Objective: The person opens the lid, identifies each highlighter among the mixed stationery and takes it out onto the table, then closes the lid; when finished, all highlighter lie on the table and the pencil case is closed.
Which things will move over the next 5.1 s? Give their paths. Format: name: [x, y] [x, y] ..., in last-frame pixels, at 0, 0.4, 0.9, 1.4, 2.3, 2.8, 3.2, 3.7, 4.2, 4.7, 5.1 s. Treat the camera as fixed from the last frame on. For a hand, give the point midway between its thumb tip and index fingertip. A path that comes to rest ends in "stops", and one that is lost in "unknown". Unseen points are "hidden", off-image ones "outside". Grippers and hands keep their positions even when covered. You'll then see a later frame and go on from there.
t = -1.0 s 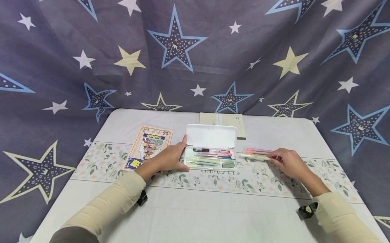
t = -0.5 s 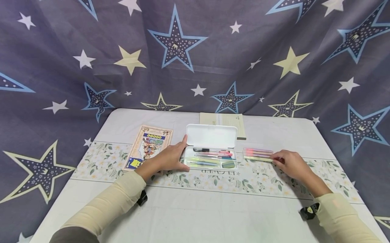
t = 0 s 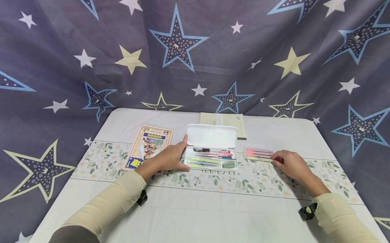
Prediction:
yellow highlighter: [205, 160] [205, 160] [205, 160] [205, 160] [205, 160] [205, 160] [205, 160] [205, 160] [204, 159] [209, 157] [221, 155]
right hand: [267, 161] [267, 160] [264, 157] [250, 153] [221, 157] [212, 160] [211, 162] [209, 162] [210, 161] [217, 158] [227, 156]

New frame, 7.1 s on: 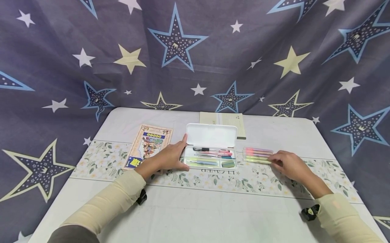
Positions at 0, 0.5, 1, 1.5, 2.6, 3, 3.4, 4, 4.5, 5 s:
right hand: [265, 162] [266, 163] [263, 161] [249, 158] [213, 159] [210, 162] [208, 163] [208, 162] [209, 164] [211, 165]

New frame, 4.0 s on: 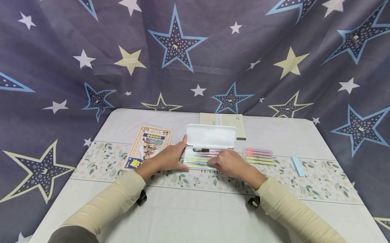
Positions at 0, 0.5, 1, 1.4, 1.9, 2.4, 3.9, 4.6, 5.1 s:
blue highlighter: [203, 163] [203, 163] [203, 164] [203, 165] [206, 164] [220, 159] [258, 165] stops
right hand: [208, 163] [209, 165] [211, 166] [211, 167] [213, 164] [227, 160] [266, 166] stops

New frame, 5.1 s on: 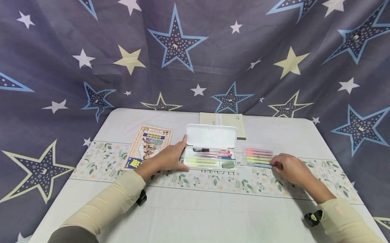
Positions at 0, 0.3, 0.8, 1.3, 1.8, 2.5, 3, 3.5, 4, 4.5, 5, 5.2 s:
yellow highlighter: [201, 161] [201, 161] [201, 161] [201, 161] [201, 161] [201, 161] [200, 161] [200, 162] [200, 162] [202, 161] [214, 158] [221, 157]
right hand: [268, 166] [261, 164] [245, 159] [226, 158] [213, 161] [210, 163] [208, 162] [211, 164] [209, 165] [212, 162] [223, 159] [229, 159]

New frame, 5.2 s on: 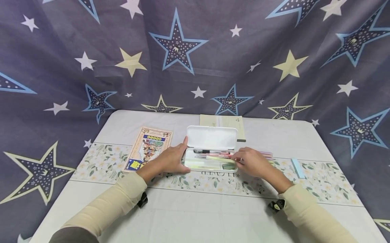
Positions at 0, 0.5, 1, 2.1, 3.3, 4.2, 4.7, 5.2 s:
yellow highlighter: [221, 159] [238, 161] [252, 164] [259, 169] [265, 170] stops
right hand: [229, 160] [247, 162] [259, 167] [267, 171] [246, 161] [214, 164] [212, 169] [211, 167]

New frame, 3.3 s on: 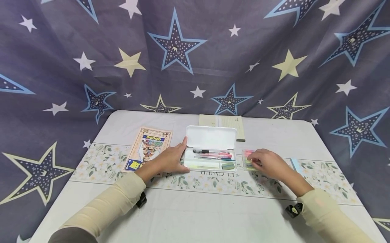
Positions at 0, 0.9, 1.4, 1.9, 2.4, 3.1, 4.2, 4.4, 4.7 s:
yellow highlighter: [204, 167] [204, 167] [204, 167] [203, 167] [204, 167] [215, 168] [246, 166] [252, 168] [257, 169]
right hand: [245, 161] [213, 164] [211, 169] [210, 167] [211, 166] [223, 167] [254, 167] [258, 169] [263, 170]

